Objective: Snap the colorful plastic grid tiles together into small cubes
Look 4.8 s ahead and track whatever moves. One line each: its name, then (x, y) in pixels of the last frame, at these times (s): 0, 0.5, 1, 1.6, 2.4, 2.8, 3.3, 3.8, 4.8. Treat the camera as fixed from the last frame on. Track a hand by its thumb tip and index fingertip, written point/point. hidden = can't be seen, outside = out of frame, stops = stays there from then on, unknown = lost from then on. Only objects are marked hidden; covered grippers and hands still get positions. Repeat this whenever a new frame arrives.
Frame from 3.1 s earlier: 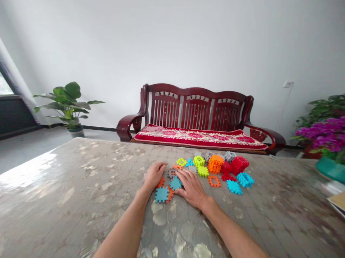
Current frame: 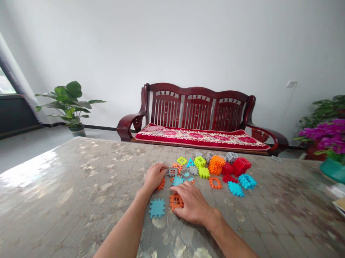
orange window grid tile: (176, 202) (210, 177) (217, 181) stops
teal square tile: (178, 181) (178, 181) (178, 181) (178, 181) (174, 184) (171, 190) (169, 198) stops
solid orange square tile: hidden hidden hidden hidden hidden (174, 182) (174, 182) (176, 188) (187, 181)
right hand: (176, 208)/(171, 192) (208, 181)/(206, 166) (218, 185)/(213, 171) (199, 189)/(192, 181) (181, 200)/(172, 188) (179, 201)/(169, 190) (181, 198)/(173, 190) (176, 196)/(173, 185) (193, 180)/(189, 175)

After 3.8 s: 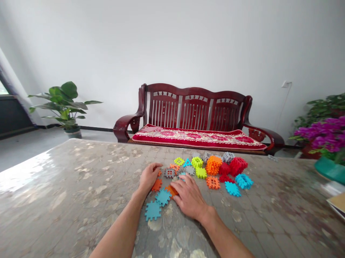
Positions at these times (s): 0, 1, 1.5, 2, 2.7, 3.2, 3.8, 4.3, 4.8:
solid orange square tile: (172, 189) (184, 182) (219, 157) (215, 159) (214, 159) (203, 161) (202, 163) (201, 164) (200, 166)
left hand: (158, 169)/(161, 167) (158, 170)/(161, 167) (158, 170)/(161, 167) (158, 170)/(161, 167) (158, 166)/(161, 164) (149, 160)/(154, 157) (157, 162)/(158, 161) stops
right hand: (172, 198)/(169, 186) (190, 181)/(186, 175) (224, 157)/(222, 154) unknown

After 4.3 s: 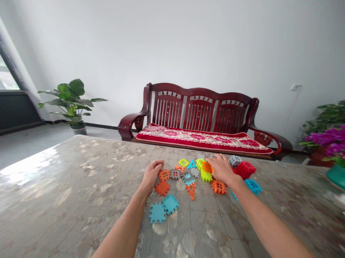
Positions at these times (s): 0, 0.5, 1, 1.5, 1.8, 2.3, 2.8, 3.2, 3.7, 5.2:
solid orange square tile: (207, 167) (207, 169) (201, 169) (201, 169) (201, 169) (200, 170) (199, 168) (222, 157) (221, 160) hidden
right hand: (214, 170)/(205, 160) (215, 169)/(205, 161) (217, 166)/(208, 154) (222, 163)/(224, 153) (221, 167)/(221, 155) (205, 173)/(201, 163) (204, 168)/(202, 163) (227, 157)/(228, 154) (225, 160)/(223, 156) (208, 163)/(199, 157)

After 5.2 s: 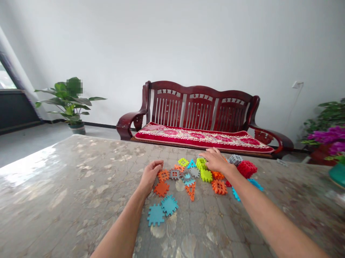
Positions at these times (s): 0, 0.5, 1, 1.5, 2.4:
orange lattice tile: (164, 175) (164, 175) (166, 174) (164, 172) (187, 183)
left hand: (163, 166)/(163, 163) (164, 168)/(166, 162) (166, 178)/(169, 170) (164, 172)/(164, 160) (188, 184)/(186, 167)
right hand: (208, 163)/(199, 156) (190, 190)/(185, 178) (189, 192)/(184, 183) (189, 193)/(184, 184) (190, 192)/(185, 179)

